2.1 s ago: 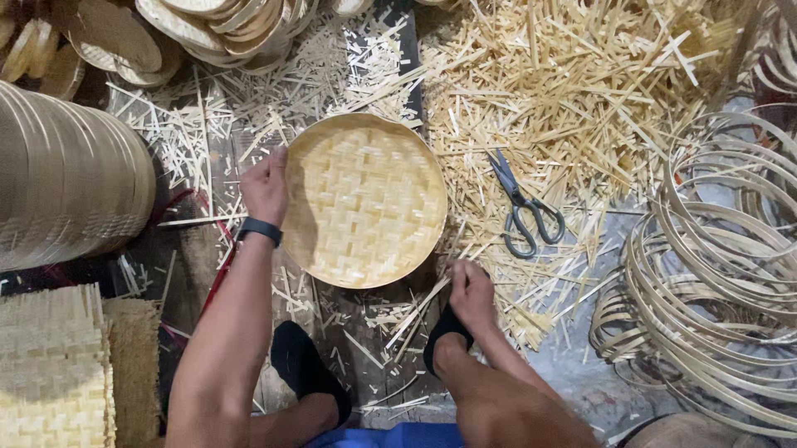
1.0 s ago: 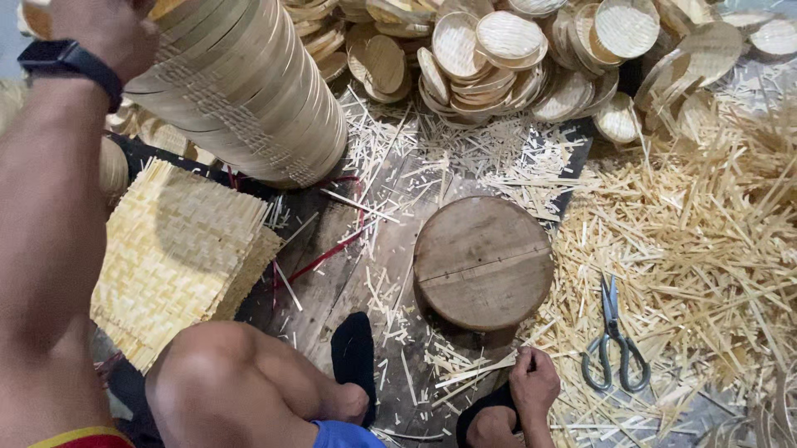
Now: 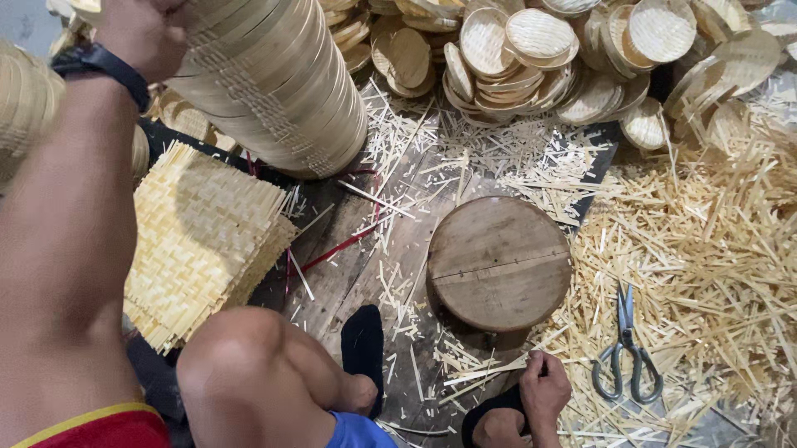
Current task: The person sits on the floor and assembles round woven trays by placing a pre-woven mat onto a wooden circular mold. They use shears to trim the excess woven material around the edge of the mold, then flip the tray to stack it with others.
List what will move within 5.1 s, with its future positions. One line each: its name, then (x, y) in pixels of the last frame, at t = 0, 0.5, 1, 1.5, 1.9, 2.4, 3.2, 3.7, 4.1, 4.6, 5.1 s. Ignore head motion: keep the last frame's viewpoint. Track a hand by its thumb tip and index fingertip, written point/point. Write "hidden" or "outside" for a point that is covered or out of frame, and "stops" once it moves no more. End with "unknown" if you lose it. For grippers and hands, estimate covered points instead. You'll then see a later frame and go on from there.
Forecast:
woven bamboo mat: (199, 243) (199, 243) (186, 213) (140, 164) (159, 192) (339, 182) (506, 283) (510, 277) (530, 290) (500, 277) (484, 266)
left hand: (167, 33)/(175, 20) (254, 272)/(214, 234) (242, 262)/(214, 246) (109, 218)/(112, 217) (127, 237)/(129, 243) (270, 322)/(295, 268) (443, 255)/(431, 250) (447, 257)/(435, 254) (490, 318)/(493, 308) (432, 255)/(425, 245) (423, 246)/(407, 229)
right hand: (537, 354)/(536, 354) (544, 346)/(541, 347) (543, 341)/(539, 340) (545, 341)/(541, 339) (543, 338)/(537, 337) (533, 343)/(532, 343) (557, 329)/(562, 325) (488, 312)/(509, 281) (486, 317)/(502, 288) (484, 310)/(504, 279) (753, 446)/outside

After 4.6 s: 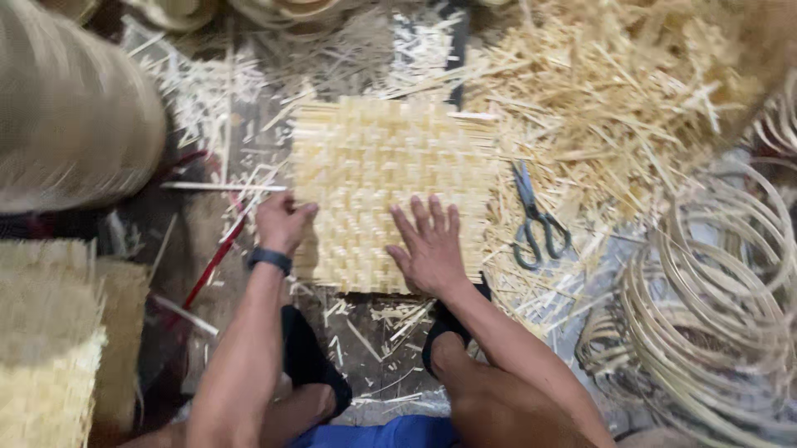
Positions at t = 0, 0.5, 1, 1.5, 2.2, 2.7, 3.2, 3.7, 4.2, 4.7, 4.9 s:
woven bamboo mat: (392, 197) (374, 190) (390, 191) stops
thin bamboo hoop: hidden hidden (781, 247) outside (429, 287) (413, 247) (377, 197) (385, 200) (387, 201) (386, 198) (387, 205)
left hand: (313, 207)/(301, 200) (299, 202)/(271, 190) (245, 189)/(191, 170) (473, 218)/(484, 210) (284, 156)/(297, 187) (286, 171)/(293, 193) (294, 182)/(294, 178) (315, 194)/(306, 188) (315, 194)/(307, 187) (317, 195)/(310, 189) (318, 201)/(310, 198)
right hand: (389, 245)/(394, 204) (643, 233)/(673, 224) (713, 263)/(721, 261) (651, 159)/(639, 160) (571, 118)/(569, 158) (570, 139)/(558, 181) (475, 184)/(482, 175) (470, 196)/(476, 188) (469, 194)/(474, 188) (469, 198)/(471, 193) (469, 203)/(471, 199)

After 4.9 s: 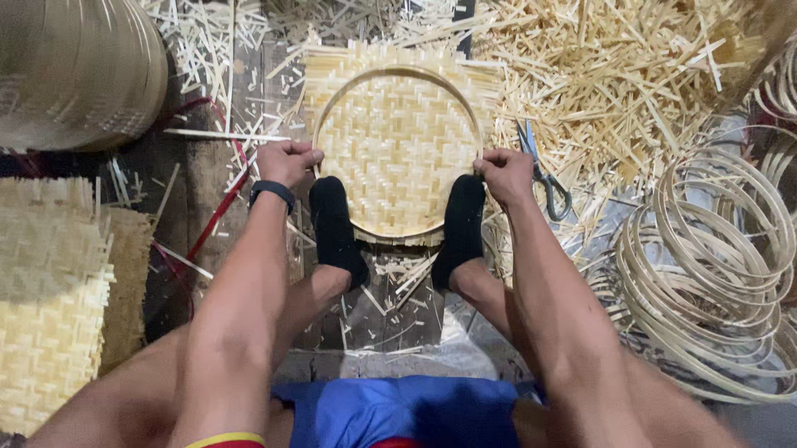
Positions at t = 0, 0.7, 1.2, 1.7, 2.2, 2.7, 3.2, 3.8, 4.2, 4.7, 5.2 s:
round wooden mold: hidden hidden hidden hidden hidden hidden hidden (402, 166) (407, 163) (400, 184) (398, 190)
woven bamboo mat: (398, 147) (403, 134) (397, 122) (403, 125) (405, 122) (409, 117) (409, 117) (415, 98) (414, 155) (406, 176) (408, 180)
thin bamboo hoop: (398, 153) (405, 122) (394, 96) (404, 113) (406, 117) (409, 119) (409, 119) (414, 99) (413, 156) (406, 177) (407, 181)
left hand: (321, 154)/(313, 151) (399, 59)/(399, 56) (399, 53)/(386, 74) (405, 55)/(377, 89) (355, 65)/(346, 90) (309, 113)/(308, 122) (291, 107)/(288, 123) (278, 116)/(299, 123) (342, 141)/(338, 143) (344, 159)/(329, 152) (393, 131)/(378, 112)
right hand: (477, 162)/(479, 159) (363, 238)/(362, 188) (424, 65)/(428, 78) (460, 84)/(455, 116) (464, 83)/(454, 111) (512, 86)/(507, 104) (558, 87)/(576, 108) (520, 121)/(487, 129) (472, 156)/(472, 155) (461, 174)/(463, 169) (455, 186)/(459, 173)

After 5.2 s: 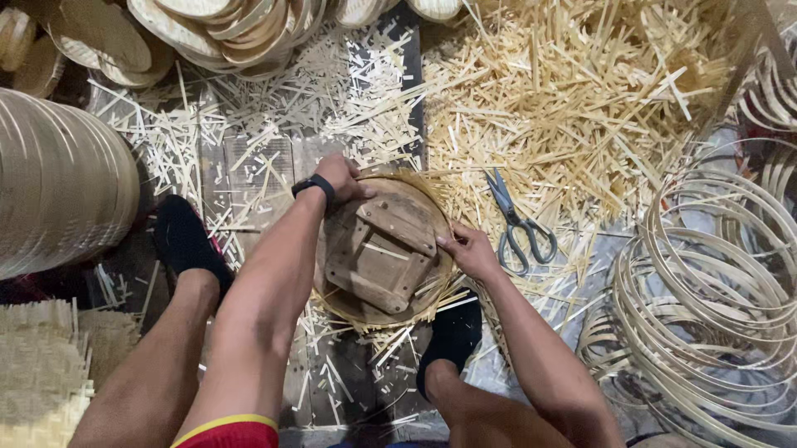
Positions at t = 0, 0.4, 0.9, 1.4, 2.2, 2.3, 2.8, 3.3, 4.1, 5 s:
metal shears: (514, 221) (514, 221) (519, 235) (495, 253) (464, 217) (480, 229) (484, 234) (476, 244) (476, 232) (477, 226)
left hand: (372, 195)/(356, 177) (367, 186)/(349, 166) (425, 246)/(393, 200) (421, 252)/(402, 208) (414, 276)/(421, 225) (410, 282)/(424, 232) (398, 290)/(423, 247) (416, 280)/(419, 240) (437, 267)/(394, 228) (413, 304)/(405, 245)
right hand: (440, 241)/(443, 225) (461, 232)/(472, 217) (520, 261)/(541, 244) (489, 270)/(505, 267) (474, 231)/(490, 218) (480, 240)/(497, 229) (488, 240)/(505, 244) (479, 257)/(497, 258) (480, 243)/(494, 237) (477, 238)/(498, 224)

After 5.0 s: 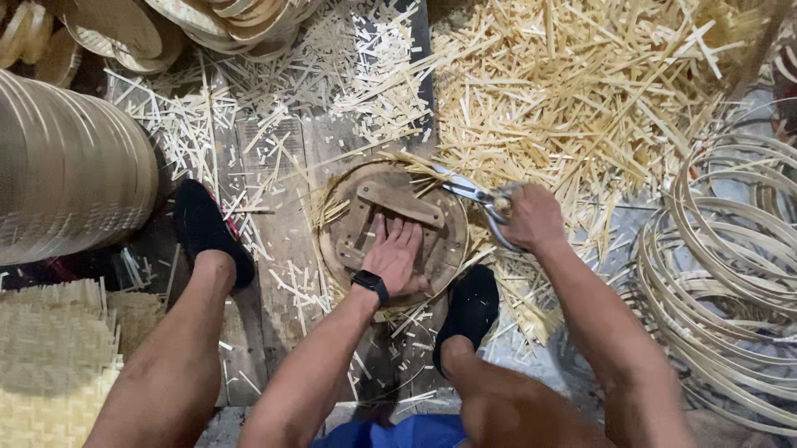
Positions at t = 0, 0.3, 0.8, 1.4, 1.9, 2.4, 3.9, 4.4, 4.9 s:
metal shears: (486, 199) (479, 193) (477, 196) (476, 192) (474, 191) (474, 192) (474, 186) (477, 192) (479, 191)
left hand: (424, 282)/(414, 223) (412, 287)/(414, 226) (403, 274)/(412, 226) (429, 251)/(396, 193) (418, 269)/(412, 205) (418, 264)/(401, 209) (420, 281)/(407, 223) (397, 295)/(411, 238) (385, 292)/(410, 250)
right hand: (488, 213)/(510, 198) (493, 205)/(505, 197) (486, 206)/(507, 199) (486, 209)/(504, 198) (479, 205)/(506, 197) (487, 205)/(501, 200) (495, 199)/(507, 194) (494, 199)/(508, 194) (482, 203)/(495, 191)

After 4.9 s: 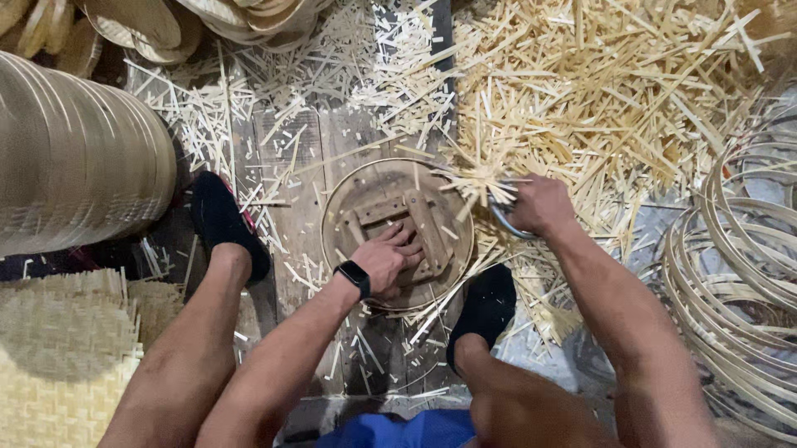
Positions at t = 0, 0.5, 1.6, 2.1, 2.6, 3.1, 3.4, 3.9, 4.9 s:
round wooden mold: (397, 235) (398, 240) (389, 243) (386, 240) (396, 237) (395, 200) (390, 200) (410, 186) hidden
woven bamboo mat: hidden hidden hidden hidden hidden hidden hidden (394, 169) (372, 200)
thin bamboo hoop: (397, 235) (398, 240) (389, 243) (386, 240) (396, 237) (395, 200) (390, 200) (400, 175) (372, 200)
metal shears: (496, 194) (471, 180) (556, 180) stops
left hand: (396, 291)/(423, 251) (393, 291)/(422, 262) (423, 167)/(411, 163) (326, 203)/(320, 201) (327, 253)/(327, 261) (358, 257)/(355, 260) (358, 261)/(353, 268) (356, 245)/(337, 230) (289, 142)/(285, 172)
right hand: (498, 207)/(511, 195) (486, 196)/(496, 175) (459, 230)/(463, 234) (452, 253)/(458, 257) (462, 252)/(466, 256) (455, 235)/(459, 238) (453, 234)/(461, 234) (415, 208)/(416, 181) (465, 256)/(460, 259)

